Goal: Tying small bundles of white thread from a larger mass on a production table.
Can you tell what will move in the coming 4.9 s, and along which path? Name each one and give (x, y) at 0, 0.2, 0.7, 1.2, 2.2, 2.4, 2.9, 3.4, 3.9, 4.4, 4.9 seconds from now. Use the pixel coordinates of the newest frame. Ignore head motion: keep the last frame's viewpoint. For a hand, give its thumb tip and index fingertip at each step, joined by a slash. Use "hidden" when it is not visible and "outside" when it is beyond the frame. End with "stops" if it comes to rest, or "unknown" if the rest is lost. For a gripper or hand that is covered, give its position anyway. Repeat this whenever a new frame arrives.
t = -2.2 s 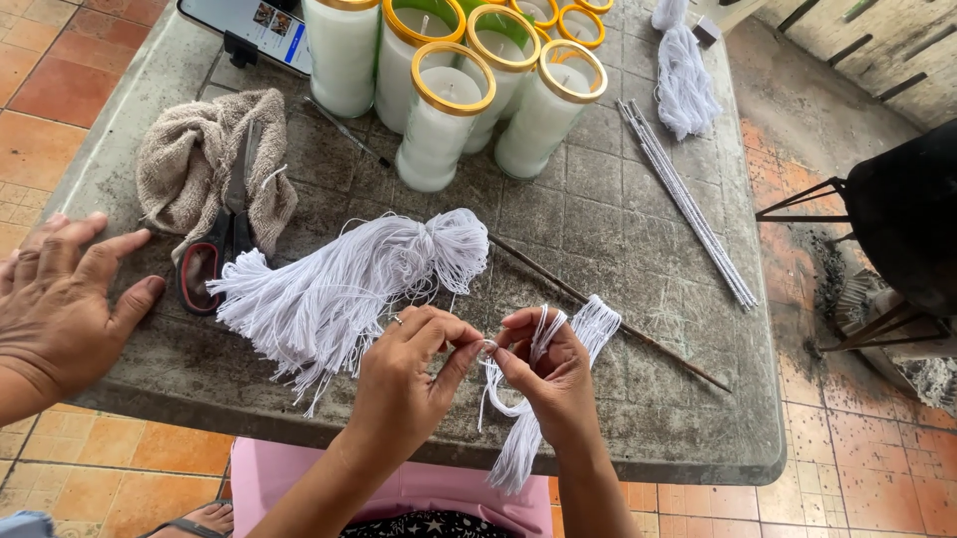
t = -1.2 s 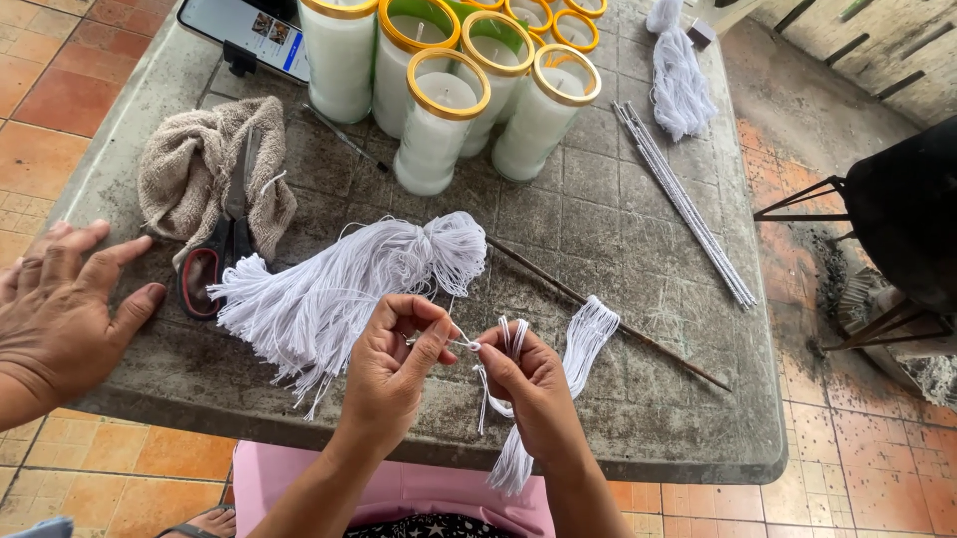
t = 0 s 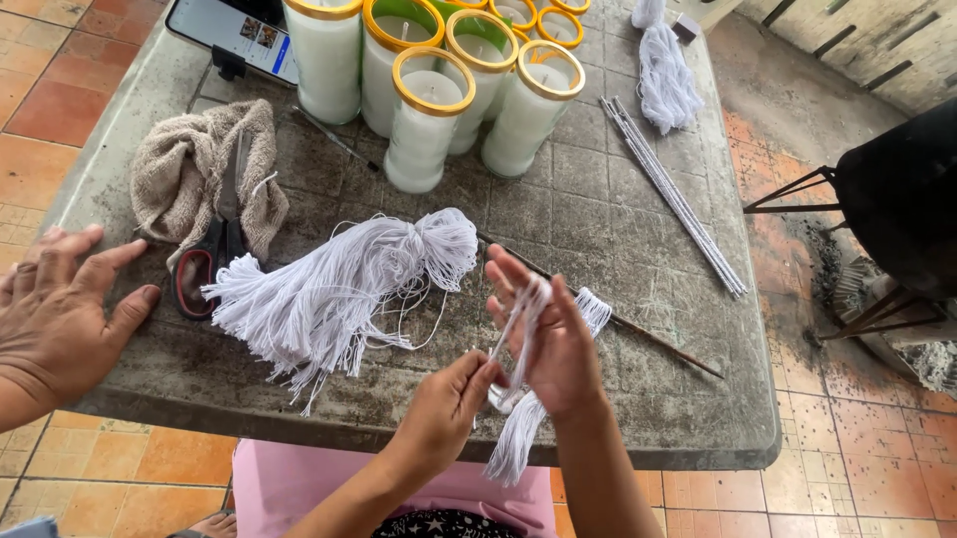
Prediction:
small bundle of knotted white threads: (519, 336) (526, 346) (531, 298) (483, 281) (485, 276) (483, 274) (491, 274) (532, 285) (582, 298) (557, 309) (504, 345)
left hand: (497, 374)/(502, 395) (464, 397)/(461, 424) (417, 280)/(422, 281) (424, 283)/(425, 279) (422, 284)/(419, 284) (423, 288)/(437, 272) (438, 304)/(440, 278) (437, 306)/(438, 278) (478, 351)/(502, 326) (406, 341)/(413, 332) (416, 363)/(408, 354)
right hand: (555, 281)/(499, 265) (601, 266)/(569, 262) (449, 284)/(460, 273) (445, 280)/(451, 279) (453, 275)/(454, 277) (452, 273)/(454, 276) (467, 267)/(466, 272) unknown

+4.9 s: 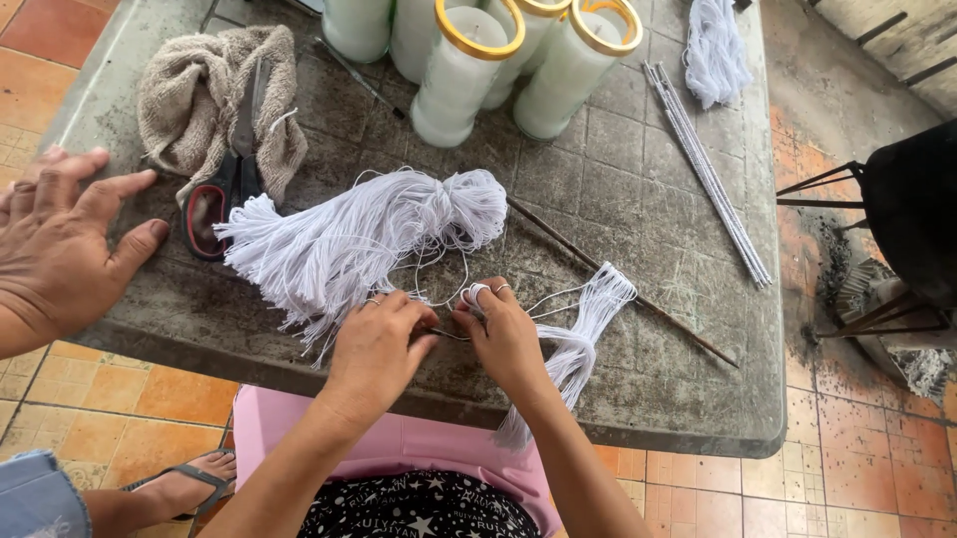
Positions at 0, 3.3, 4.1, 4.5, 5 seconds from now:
small bundle of knotted white threads: (531, 329) (551, 300) (668, 297) (502, 285) (520, 300)
left hand: (436, 339)/(429, 329) (148, 293)/(149, 184) (437, 279)/(434, 279) (463, 289)/(478, 283) (491, 336)/(496, 327)
right hand: (455, 313)/(464, 312) (493, 310)/(517, 318) (635, 267)/(649, 281) (463, 301)/(472, 292) (488, 316)/(486, 309)

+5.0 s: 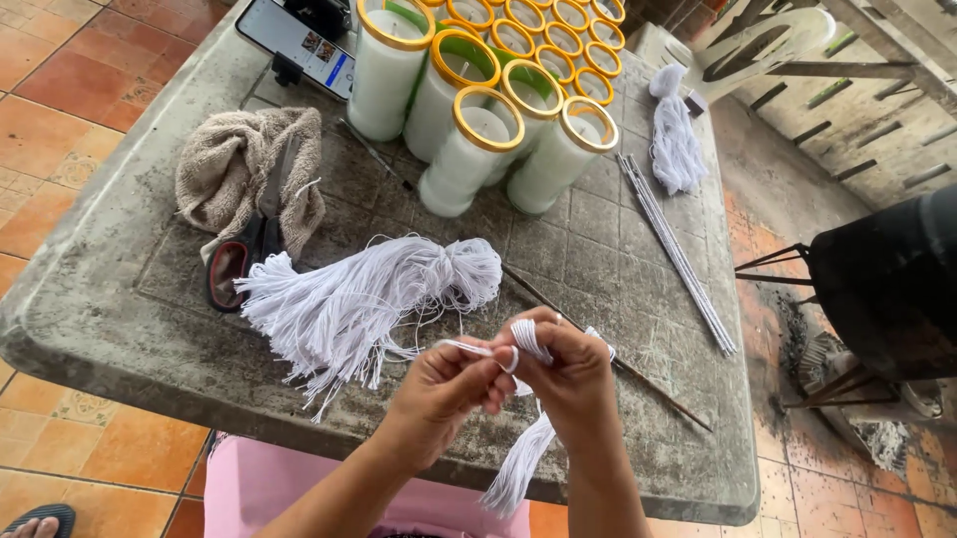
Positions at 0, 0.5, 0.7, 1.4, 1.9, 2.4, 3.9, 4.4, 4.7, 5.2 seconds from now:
small bundle of knotted white threads: (526, 341) (541, 344) (538, 341) (517, 345) (516, 345) (530, 351) (539, 339) (522, 312) (503, 304) (630, 423)
left hand: (500, 373)/(504, 365) (497, 355)/(499, 344) (522, 389)/(510, 377) (502, 348)/(496, 344) (482, 321)/(481, 334) (477, 315)/(476, 328) (433, 354)/(431, 362) (448, 293)/(455, 293) (443, 285)/(452, 285) (443, 287)/(454, 281)
right hand: (500, 353)/(498, 347) (517, 345)/(513, 339) (516, 343)/(515, 334) (511, 346)/(509, 350) (512, 343)/(515, 353) (511, 338)/(503, 339) (518, 300)/(519, 293) (458, 290)/(482, 289) (463, 290)/(470, 293) (599, 463)/(629, 472)

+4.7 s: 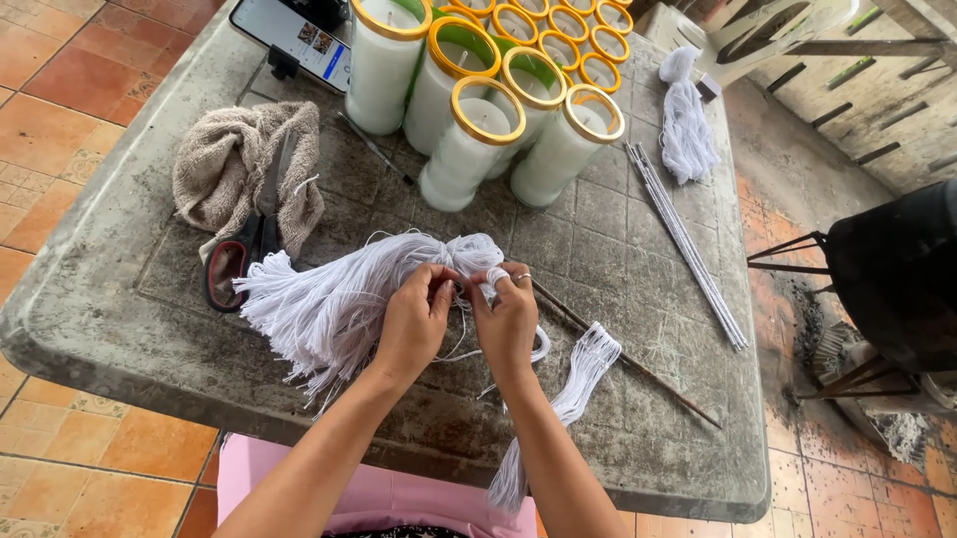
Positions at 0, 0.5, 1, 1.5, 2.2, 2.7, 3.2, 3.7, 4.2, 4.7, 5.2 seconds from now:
small bundle of knotted white threads: (508, 299) (636, 426) (638, 337) (550, 331) (526, 347) (560, 353) (584, 326) (542, 348) (641, 337) (632, 356) (567, 340)
left hand: (446, 280)/(456, 280) (446, 282)/(457, 275) (511, 355)/(521, 389) (438, 342)/(432, 339) (468, 351)/(452, 351) (471, 351)/(457, 349) (472, 347)/(457, 345) (520, 353)/(506, 349) (459, 344)/(471, 357) (487, 347)/(499, 325) (491, 365)/(483, 369)
right hand: (467, 285)/(474, 288) (604, 468)/(635, 477) (625, 312)/(643, 316) (519, 348)/(522, 332) (506, 365)/(515, 365) (543, 376)/(554, 373) (580, 328)/(562, 329) (508, 363)/(513, 352) (626, 308)/(626, 320) (660, 328)/(633, 340) (520, 349)/(526, 336)

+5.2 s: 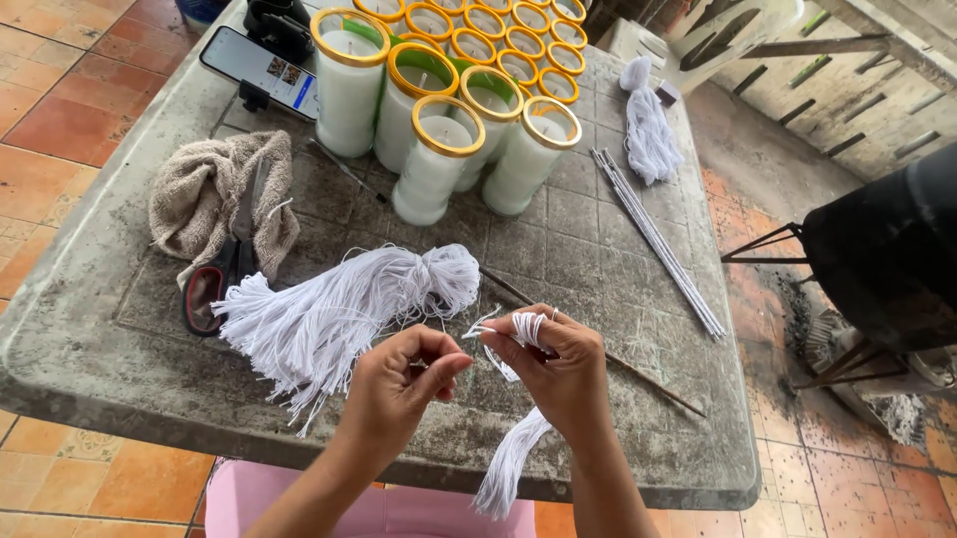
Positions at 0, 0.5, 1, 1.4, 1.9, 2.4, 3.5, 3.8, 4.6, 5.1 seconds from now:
small bundle of knotted white threads: (526, 332) (511, 330) (524, 349) (520, 340) (526, 348) (493, 363) (528, 354) (534, 357) (500, 358) (512, 354)
left hand: (457, 362)/(452, 367) (452, 370)/(452, 377) (479, 358)/(486, 340) (491, 366)/(482, 360) (494, 358)/(492, 354) (480, 349)/(473, 352) (506, 344)/(495, 349) (504, 347)/(502, 350) (489, 340)/(483, 352) (505, 362)/(503, 339)
right hand: (483, 344)/(487, 331) (473, 338)/(474, 323) (494, 363)/(495, 358) (499, 342)/(497, 340) (507, 351)/(496, 350) (503, 348)/(500, 363) (501, 360)/(500, 363) (507, 356)/(507, 357) (516, 348)/(510, 349) (526, 323)/(491, 324)

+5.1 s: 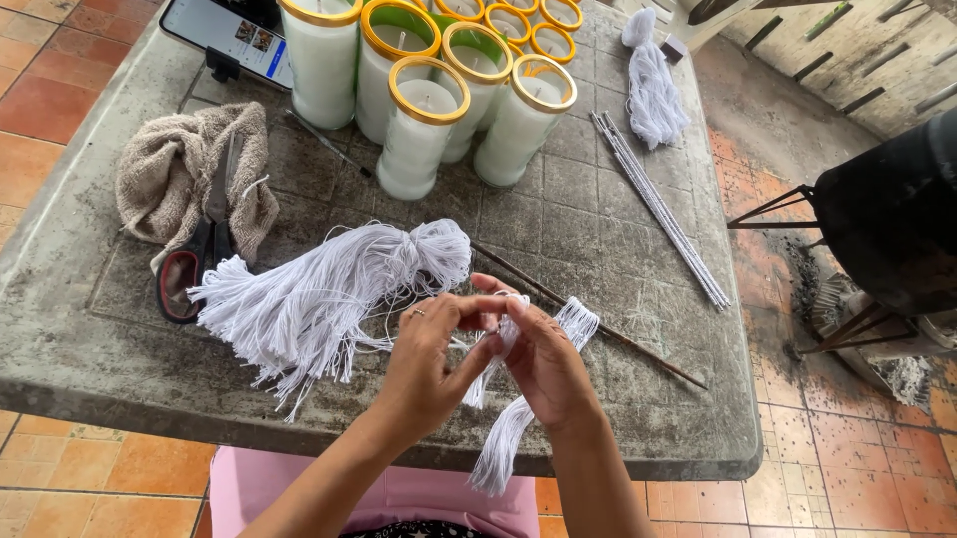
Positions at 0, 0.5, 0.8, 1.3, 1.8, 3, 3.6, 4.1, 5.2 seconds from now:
small bundle of knotted white threads: (502, 333) (504, 326) (507, 322) (507, 335) (602, 338) (554, 355) (523, 354) (512, 346) (658, 347)
thin wooden stick with white threads looped on it: (582, 315) (582, 315) (582, 315) (582, 315) (582, 315) (582, 315) (582, 315) (582, 315) (486, 298)
left hand: (495, 342)/(494, 317) (493, 329)/(486, 314) (490, 333)/(481, 333) (493, 362)/(489, 368) (406, 374)/(392, 401) (402, 305)/(409, 285) (470, 392)/(467, 419) (397, 316)/(408, 289) (472, 300)/(456, 294)
right hand: (517, 300)/(480, 302) (542, 288)/(492, 269) (541, 295)/(488, 270) (527, 299)/(491, 280) (672, 282)/(655, 284) (565, 366)/(547, 380) (602, 278)/(587, 268) (603, 387)/(605, 387) (677, 339)/(666, 342)

